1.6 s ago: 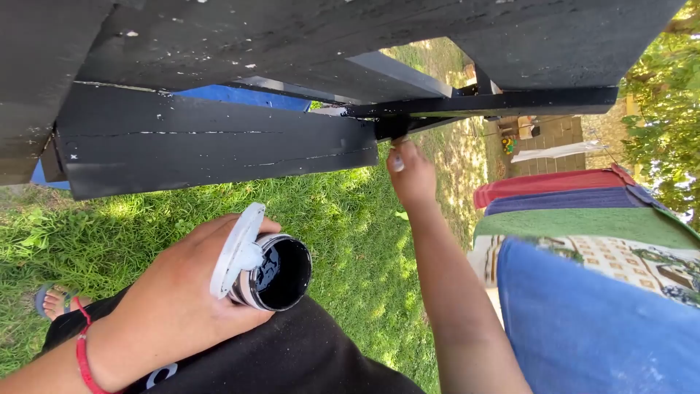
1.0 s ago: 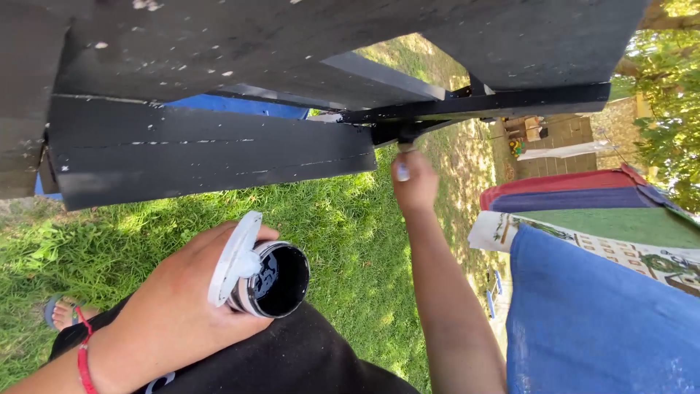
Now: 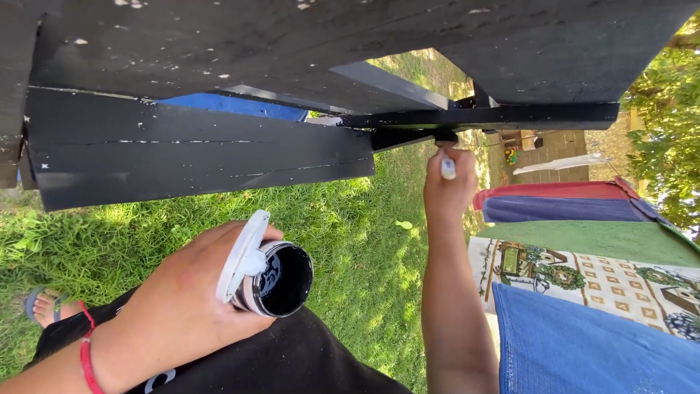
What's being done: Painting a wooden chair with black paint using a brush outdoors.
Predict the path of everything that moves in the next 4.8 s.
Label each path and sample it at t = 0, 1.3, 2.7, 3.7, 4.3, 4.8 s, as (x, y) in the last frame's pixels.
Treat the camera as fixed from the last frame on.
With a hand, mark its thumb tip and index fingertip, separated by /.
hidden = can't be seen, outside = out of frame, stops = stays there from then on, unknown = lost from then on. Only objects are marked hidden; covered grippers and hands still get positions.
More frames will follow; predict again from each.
small black paint jar with white hinged lid: (273, 280) (338, 271) (424, 237) (443, 242) (449, 244) (443, 241)
paintbrush with pale wooden handle: (446, 153) (395, 148) (478, 260) (478, 232) (483, 249) (492, 254)
left hand: (281, 311)/(282, 245) (349, 291)/(339, 243) (421, 225)/(429, 206) (440, 238)/(445, 212) (446, 239)/(449, 214) (433, 229)/(447, 211)
right hand: (441, 154)/(443, 158) (392, 153)/(385, 154) (489, 284)/(493, 257) (498, 219)/(491, 221) (499, 261)/(493, 246) (508, 265)/(501, 252)

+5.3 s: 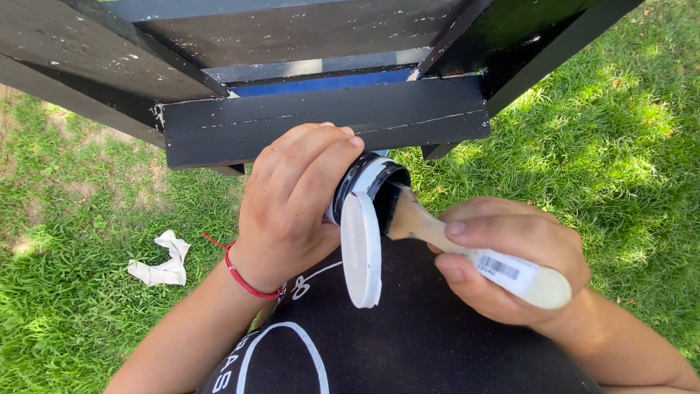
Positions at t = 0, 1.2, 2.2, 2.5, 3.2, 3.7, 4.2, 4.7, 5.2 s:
small black paint jar with white hinged lid: (370, 193) (308, 195) (291, 209) (274, 212) (266, 216) stops
paintbrush with pale wooden handle: (443, 236) (499, 119) (480, 89) (445, 98) (490, 92) (489, 102) (432, 107) (517, 105) (470, 122)
left hand: (357, 188)/(359, 147) (336, 213)/(307, 167) (314, 227)/(298, 181) (294, 229)/(281, 184) (281, 234)/(272, 185) (281, 240)/(272, 188) (281, 239)/(275, 188) (271, 239)/(266, 188) (277, 240)/(273, 191)
right hand: (440, 260)/(455, 231) (503, 117)/(508, 126) (475, 91)/(478, 91) (448, 102)/(444, 98) (494, 83)/(492, 93) (502, 89)/(486, 102) (438, 93)/(432, 103) (534, 93)/(527, 122) (481, 113)/(470, 119)

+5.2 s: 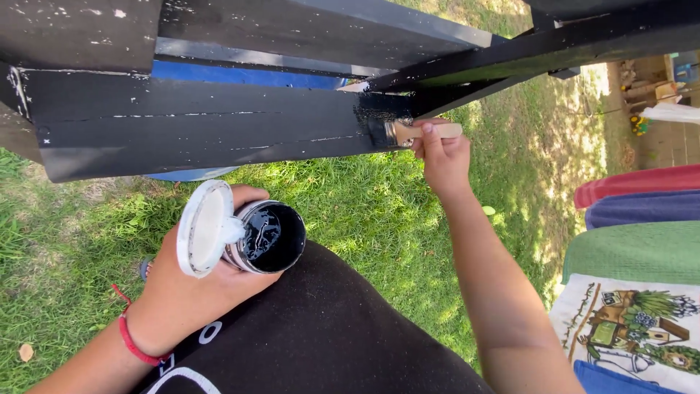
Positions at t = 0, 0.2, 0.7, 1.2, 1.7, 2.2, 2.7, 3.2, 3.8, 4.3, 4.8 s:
small black paint jar with white hinged lid: (266, 236) (263, 236) (260, 166) (276, 137) (277, 210) (281, 220) (271, 227) (182, 269) (125, 299) (115, 301) (125, 300)
paintbrush with pale wooden handle: (413, 132) (438, 134) (446, 155) (471, 169) (434, 162) (426, 124) (452, 140) (395, 143) (311, 141) (365, 134) (407, 122)
left hand: (287, 259)/(271, 203) (291, 256)/(269, 202) (288, 190)/(255, 134) (304, 160)/(269, 114) (311, 229)/(267, 184) (312, 235)/(276, 189) (303, 242)/(267, 189) (225, 293)/(193, 217) (177, 326)/(142, 247) (166, 329)/(134, 251) (174, 322)/(146, 254)
right hand: (424, 126)/(412, 130) (448, 129)/(439, 139) (470, 162)/(463, 150) (482, 174)/(480, 170) (436, 170)/(428, 161) (423, 129)/(417, 118) (460, 132)/(445, 139) (407, 139)/(395, 140) (326, 128)/(313, 132) (358, 130)/(354, 122) (411, 125)/(400, 111)

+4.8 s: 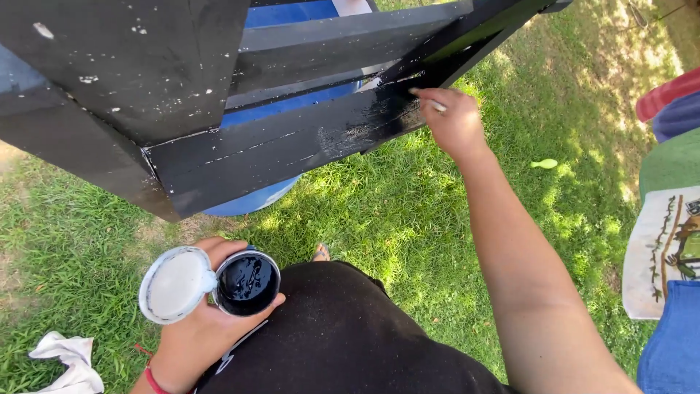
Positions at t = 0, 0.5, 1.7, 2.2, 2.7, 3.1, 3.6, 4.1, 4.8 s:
small black paint jar with white hinged lid: (245, 282) (254, 272) (266, 271) (260, 274) (259, 279) (237, 296) (227, 302) (243, 290) (255, 286)
paintbrush with pale wooden handle: (422, 98) (414, 93) (435, 106) (448, 80) (359, 95) (394, 81) (387, 82) (319, 126) (293, 150)
left hand: (280, 294)/(250, 249) (287, 286)/(260, 242) (295, 287)/(267, 236) (289, 288)/(261, 241) (290, 292)/(258, 246) (270, 307)/(235, 261) (262, 311)/(222, 269) (274, 307)/(238, 254) (291, 301)/(255, 250)
right hand: (426, 101)/(414, 92) (420, 101)/(401, 93) (452, 93)/(437, 103) (455, 72)/(447, 92) (366, 81)/(356, 93) (391, 72)/(397, 78) (388, 73)/(391, 95) (322, 109)/(316, 122) (299, 139)/(288, 141)

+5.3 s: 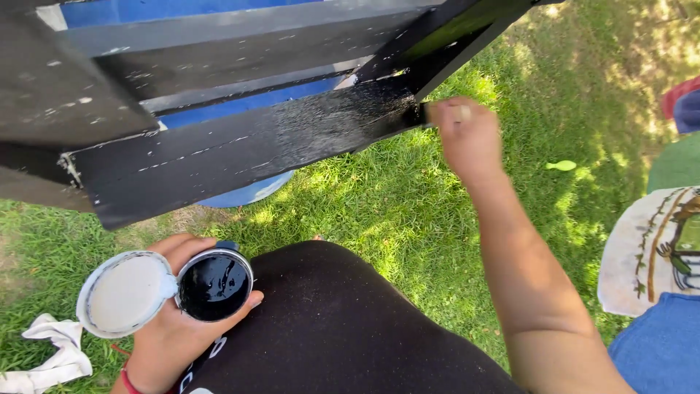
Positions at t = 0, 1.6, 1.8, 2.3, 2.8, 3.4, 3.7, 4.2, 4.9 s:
small black paint jar with white hinged lid: (214, 283) (235, 249) (223, 262) (252, 257) (238, 260) (131, 296) (98, 326) (65, 335) (45, 341)
paintbrush with pale wooden handle: (437, 114) (429, 240) (402, 271) (371, 288) (316, 266) (253, 142) (166, 148) (152, 148) (141, 146)
left hand: (256, 295)/(215, 243) (238, 240)/(196, 189) (231, 255)/(185, 199) (242, 252)/(211, 209) (205, 245)/(202, 214) (174, 291)/(98, 271) (137, 313)/(62, 304) (112, 328)/(17, 315) (91, 336)/(1, 316)
right hand: (444, 102)/(429, 114) (489, 239)/(457, 235) (456, 287)/(425, 279) (391, 333)/(390, 293) (326, 294)/(321, 257) (279, 137)/(263, 129) (181, 138)/(173, 133) (170, 138)/(162, 132) (152, 138)/(145, 133)

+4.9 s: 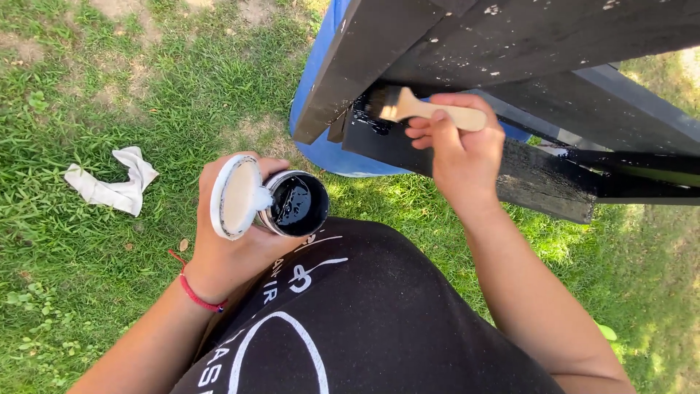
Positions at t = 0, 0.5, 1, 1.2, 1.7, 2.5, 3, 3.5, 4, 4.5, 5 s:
small black paint jar with white hinged lid: (292, 204) (291, 207) (297, 207) (296, 208) (293, 207) (300, 213) (318, 221) (322, 231) (307, 232) (325, 220) (386, 215)
paintbrush with pale wooden handle: (421, 109) (447, 126) (403, 131) (431, 146) (423, 125) (473, 155) (459, 167) (413, 163) (485, 135) (471, 132) (580, 203)
left hand: (312, 221)/(287, 168) (312, 225)/(285, 174) (317, 222)/(291, 173) (315, 224)/(288, 172) (315, 225)/(287, 174) (319, 230)/(294, 178) (338, 234)/(319, 190) (344, 247)/(323, 200) (335, 245)/(308, 202) (347, 235)/(321, 186) (401, 231)/(389, 182)
right hand: (437, 110)/(432, 103) (466, 123)/(456, 116) (423, 132)/(417, 125) (445, 143)/(434, 139) (436, 130)/(426, 122) (486, 157)/(474, 154) (461, 174)/(451, 164) (422, 184)/(405, 169) (487, 139)/(475, 134) (470, 129)/(466, 134) (601, 215)/(585, 194)

